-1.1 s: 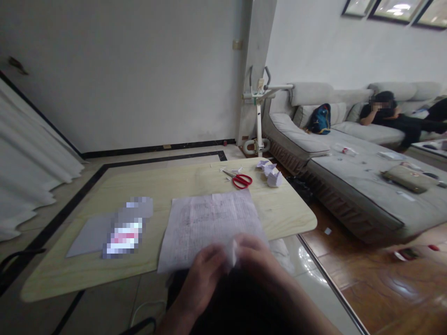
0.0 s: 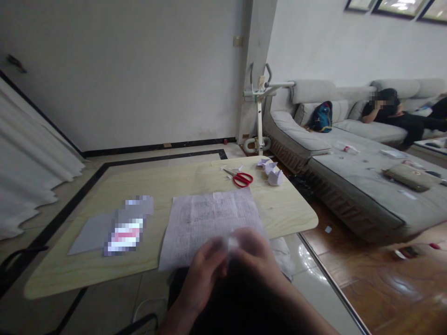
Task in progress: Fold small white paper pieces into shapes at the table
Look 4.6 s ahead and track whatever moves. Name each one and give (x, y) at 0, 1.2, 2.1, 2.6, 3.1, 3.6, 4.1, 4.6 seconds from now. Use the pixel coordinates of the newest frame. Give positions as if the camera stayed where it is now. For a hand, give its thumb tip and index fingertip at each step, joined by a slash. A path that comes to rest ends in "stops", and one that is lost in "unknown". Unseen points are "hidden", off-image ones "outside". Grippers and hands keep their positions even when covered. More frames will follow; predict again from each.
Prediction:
left hand: (228, 247)/(230, 244) (225, 250)/(226, 239) (229, 250)/(233, 253) (226, 250)/(229, 254) (226, 251)/(229, 254) (224, 249)/(225, 253) (221, 247)/(224, 254) (226, 250)/(226, 245)
right hand: (232, 250)/(234, 240) (232, 263)/(227, 234) (232, 257)/(226, 233) (235, 258)/(225, 233) (233, 257)/(225, 233) (232, 258)/(225, 234) (234, 253)/(228, 238) (234, 248)/(230, 235)

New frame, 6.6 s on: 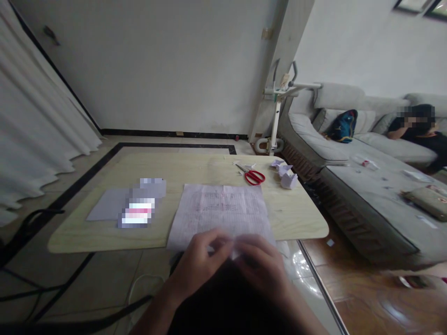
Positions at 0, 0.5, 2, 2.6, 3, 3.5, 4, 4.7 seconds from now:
left hand: (231, 243)/(232, 245) (226, 243)/(231, 248) (230, 243)/(232, 257) (228, 244)/(234, 247) (226, 245)/(229, 248) stops
right hand: (242, 258)/(235, 249) (238, 258)/(232, 253) (241, 261)/(233, 260) (244, 258)/(230, 249) stops

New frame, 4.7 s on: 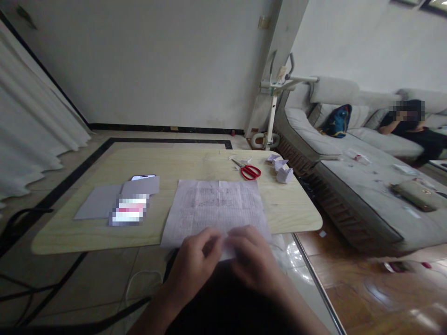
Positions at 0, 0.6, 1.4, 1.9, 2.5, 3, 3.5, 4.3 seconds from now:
small folded white paper: (228, 248) (228, 250) (235, 244) (234, 244) (232, 249) (233, 239) stops
left hand: (221, 240)/(224, 243) (222, 238)/(225, 244) (223, 240)/(229, 246) (221, 245)/(227, 242) (219, 249)/(229, 248) (230, 244)/(225, 255) (233, 245)/(230, 258) (237, 249)/(234, 260)
right hand: (238, 260)/(225, 245) (237, 260)/(226, 247) (237, 248)/(233, 245) (241, 248)/(241, 244) (246, 250)/(241, 251) (239, 240)/(245, 254) stops

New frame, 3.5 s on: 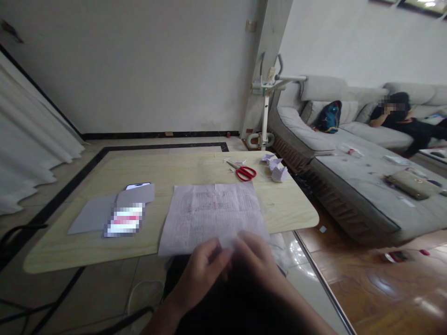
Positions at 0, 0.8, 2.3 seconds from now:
small folded white paper: (228, 243) (228, 244) (231, 254)
left hand: (231, 248)/(229, 261) (235, 251)/(233, 263) (229, 252)/(224, 271)
right hand: (233, 239)/(240, 257) (234, 241)/(241, 257) (237, 248)/(245, 263)

